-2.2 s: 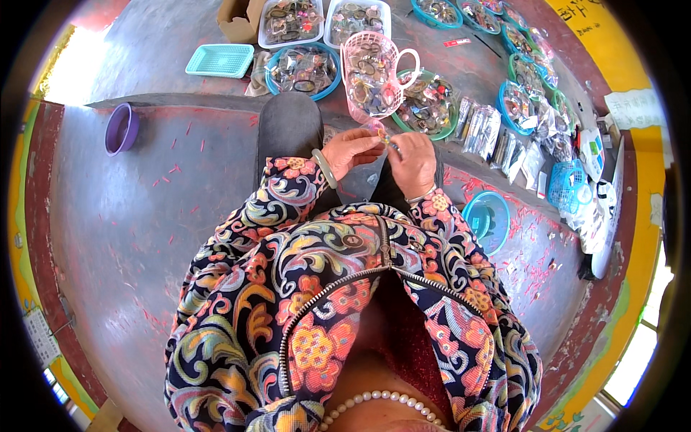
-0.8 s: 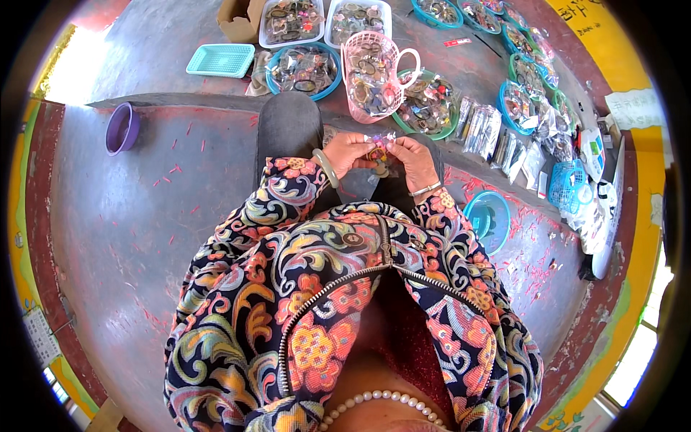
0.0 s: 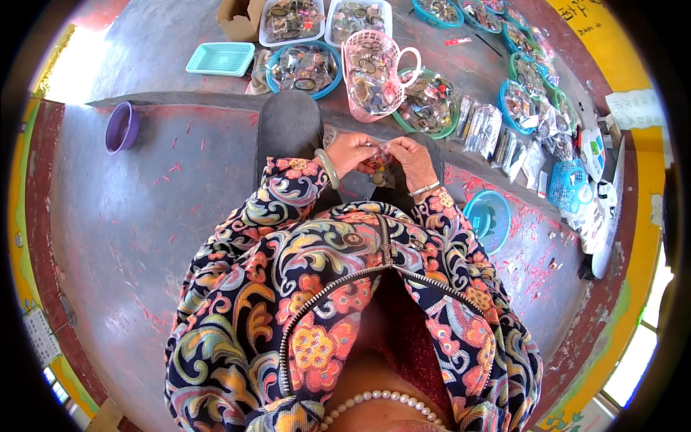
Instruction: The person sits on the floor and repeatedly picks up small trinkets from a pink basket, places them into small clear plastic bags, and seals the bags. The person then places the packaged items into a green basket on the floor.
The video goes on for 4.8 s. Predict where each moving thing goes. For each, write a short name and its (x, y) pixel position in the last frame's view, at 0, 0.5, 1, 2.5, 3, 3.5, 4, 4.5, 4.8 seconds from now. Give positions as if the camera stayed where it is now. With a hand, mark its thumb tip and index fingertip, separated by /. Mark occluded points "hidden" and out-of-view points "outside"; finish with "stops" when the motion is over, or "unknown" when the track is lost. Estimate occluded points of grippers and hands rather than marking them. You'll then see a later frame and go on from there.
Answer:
clear packet with multicolored hair ties: (378, 161) (373, 161) (377, 160) (376, 149) (392, 110) (375, 77) (369, 77) stops
left hand: (376, 150)/(381, 150) (370, 142)/(378, 147) (376, 149)/(380, 150) (373, 143)/(374, 145) (368, 139)/(371, 140) (371, 146)/(376, 148) (371, 149)/(374, 152) (371, 153)/(374, 157) (373, 157)/(376, 160)
right hand: (390, 147)/(387, 149) (390, 145)/(389, 140) (392, 144)/(390, 141) (385, 149)/(384, 151) (400, 110)/(397, 111) (397, 93)/(396, 90) (448, 141)/(445, 139) (466, 103)/(463, 100) (463, 88)/(461, 89)

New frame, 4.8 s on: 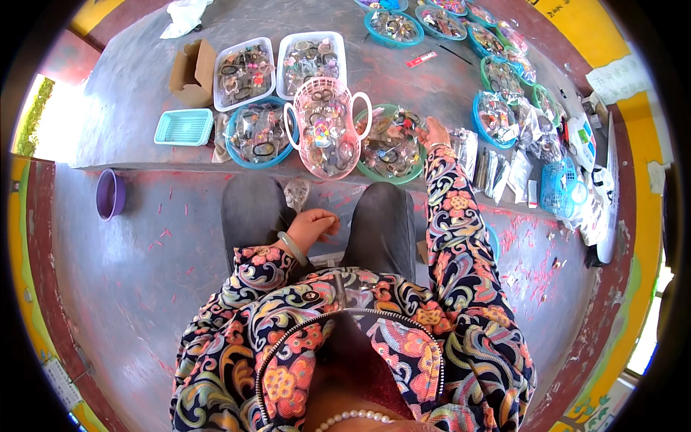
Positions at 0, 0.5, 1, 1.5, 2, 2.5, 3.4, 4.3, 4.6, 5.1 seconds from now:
clear packet with red-ornament black hair tie: (408, 122) (408, 123) (395, 164) (324, 204) (334, 208) (331, 205) (329, 218) (335, 212) (332, 207) (330, 199)
left hand: (332, 219)/(337, 221) (333, 218)/(339, 220) (328, 206)/(334, 212) (317, 197)/(324, 197) (325, 203)/(328, 198) (328, 208)/(334, 206) (334, 219)/(336, 216) (334, 224)/(337, 218) (330, 217)/(332, 211) (312, 196)/(312, 180)
right hand: (429, 117)/(429, 117) (431, 123)/(427, 124) (411, 160)/(402, 157) (345, 230)/(343, 221) (345, 209)/(344, 202) (342, 209)/(342, 207) (337, 212)/(337, 211) (340, 210)/(340, 207) (343, 207)/(341, 197) (342, 210)/(340, 203)

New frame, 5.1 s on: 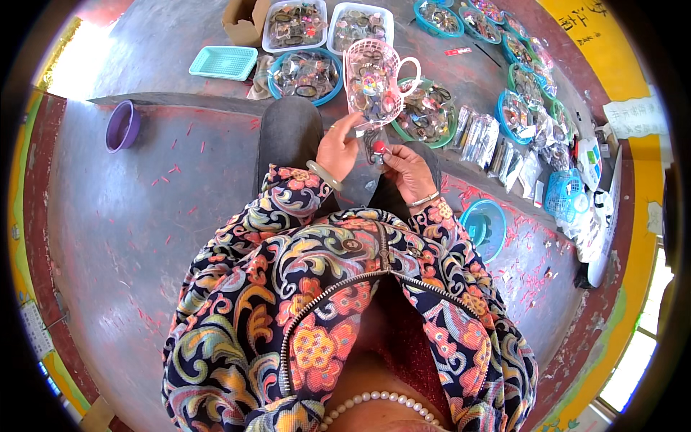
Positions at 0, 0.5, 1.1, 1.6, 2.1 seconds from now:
clear packet with red-ornament black hair tie: (375, 145) (373, 143) (372, 150) (375, 144) (390, 63)
left hand: (358, 138)/(362, 122) (369, 145)/(374, 146) (369, 145)/(375, 149) (362, 136)/(368, 141) (370, 145)/(378, 151)
right hand: (388, 155)/(385, 149) (385, 157)/(384, 149) (387, 153)/(385, 152) (388, 144)/(387, 147) (399, 59)/(402, 63)

